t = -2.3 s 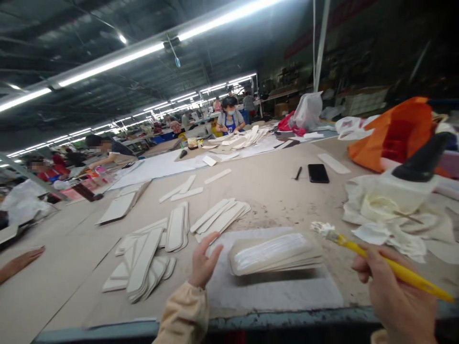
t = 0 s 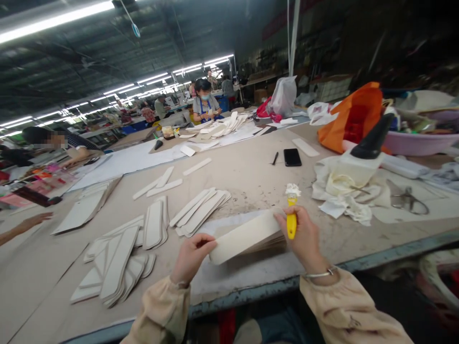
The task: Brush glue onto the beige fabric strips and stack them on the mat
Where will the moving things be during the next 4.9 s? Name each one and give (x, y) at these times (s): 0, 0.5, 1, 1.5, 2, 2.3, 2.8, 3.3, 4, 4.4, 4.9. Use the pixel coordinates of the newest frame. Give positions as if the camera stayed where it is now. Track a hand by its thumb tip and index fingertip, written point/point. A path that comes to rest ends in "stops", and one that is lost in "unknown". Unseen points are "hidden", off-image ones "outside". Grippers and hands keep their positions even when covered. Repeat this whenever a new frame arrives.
yellow glue brush: (292, 212) (285, 211) (281, 212) (289, 212) (293, 214) (290, 216) (288, 216) (288, 216) (322, 202) (345, 191) (360, 200)
narrow off-white strip: (245, 237) (245, 233) (243, 236) (245, 235) (246, 236) (250, 234) (250, 236) (249, 236) (263, 238) (319, 266) (334, 266)
wide beige fabric strip: (242, 232) (242, 232) (242, 232) (242, 232) (242, 232) (242, 232) (242, 232) (246, 239) (257, 240) (311, 264) (327, 267)
left hand: (217, 243)/(215, 244) (218, 239)/(217, 241) (216, 240)/(216, 236) (220, 242)/(218, 239) (217, 242)/(217, 233) (237, 241)/(233, 228) (237, 241)/(236, 235) (236, 241)/(234, 228) (252, 256)/(250, 246) (303, 278)/(342, 289) (338, 289)/(343, 286)
right hand: (277, 216)/(287, 215) (273, 213)/(279, 212) (271, 216)/(277, 214) (279, 218)/(282, 211) (283, 223)/(286, 215) (281, 224)/(283, 218) (278, 225)/(282, 218) (278, 225)/(282, 218) (300, 211)/(317, 207) (326, 203)/(339, 196) (343, 209)/(352, 204)

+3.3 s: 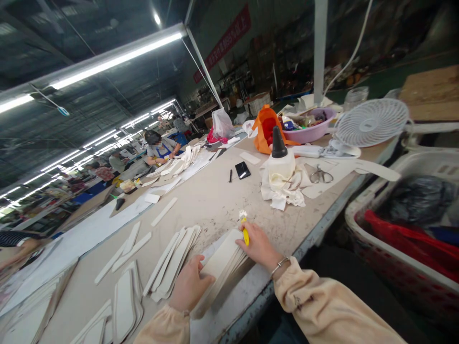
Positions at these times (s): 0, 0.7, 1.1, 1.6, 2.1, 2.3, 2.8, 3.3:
yellow glue brush: (245, 228) (247, 213) (256, 199) (273, 199) (271, 203) stops
narrow off-white strip: (219, 266) (215, 267) (256, 270) (276, 260) (278, 267) stops
wide beige fabric strip: (221, 269) (218, 269) (258, 270) (277, 263) (279, 269) stops
left hand: (209, 277)/(206, 263) (213, 290)/(213, 278) (248, 290)/(282, 280) (287, 280)/(294, 274) (292, 288)/(292, 281) (293, 291)/(291, 285) (279, 290)/(289, 282) (289, 304)/(292, 291)
right hand: (240, 241)/(240, 233) (234, 228)/(246, 218) (246, 214)/(256, 203) (265, 211)/(272, 203) (262, 215)/(272, 206) stops

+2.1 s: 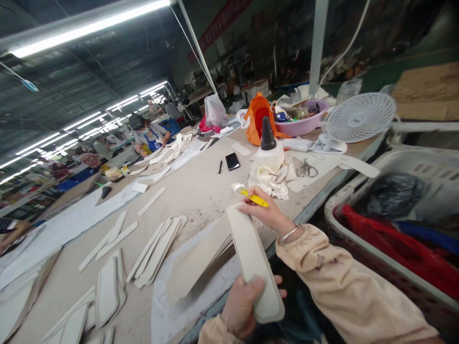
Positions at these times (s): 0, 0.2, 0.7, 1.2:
left hand: (264, 277)/(266, 270) (264, 279)/(265, 273) (251, 278)/(263, 271) (259, 291)/(264, 279)

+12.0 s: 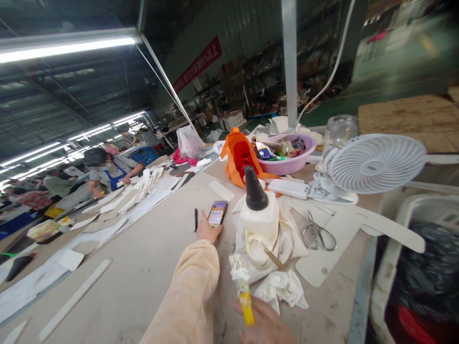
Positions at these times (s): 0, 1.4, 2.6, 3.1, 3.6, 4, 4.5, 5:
yellow glue brush: (245, 296) outside hidden (270, 255) outside hidden outside outside
black smartphone: (217, 214) (212, 224) stops

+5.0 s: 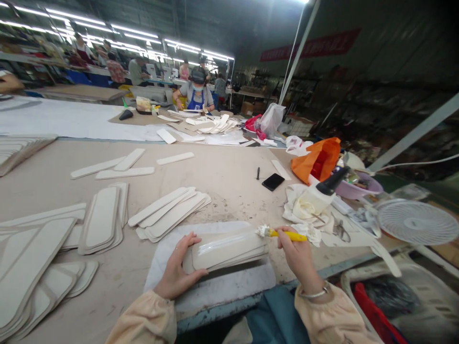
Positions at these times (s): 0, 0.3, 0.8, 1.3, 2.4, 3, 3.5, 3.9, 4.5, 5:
yellow glue brush: (283, 234) (254, 247) (259, 249) (290, 237) (279, 250) (256, 247) (234, 263) (229, 267) (231, 255) (248, 259)
right hand: (278, 231)/(275, 237) (251, 244)/(246, 247) (256, 245)/(253, 249) (285, 236)/(281, 236) (275, 252)/(271, 247) (253, 250)/(248, 244) (232, 264)/(225, 262) (230, 264)/(225, 266) (230, 252)/(226, 253) (247, 256)/(241, 259)

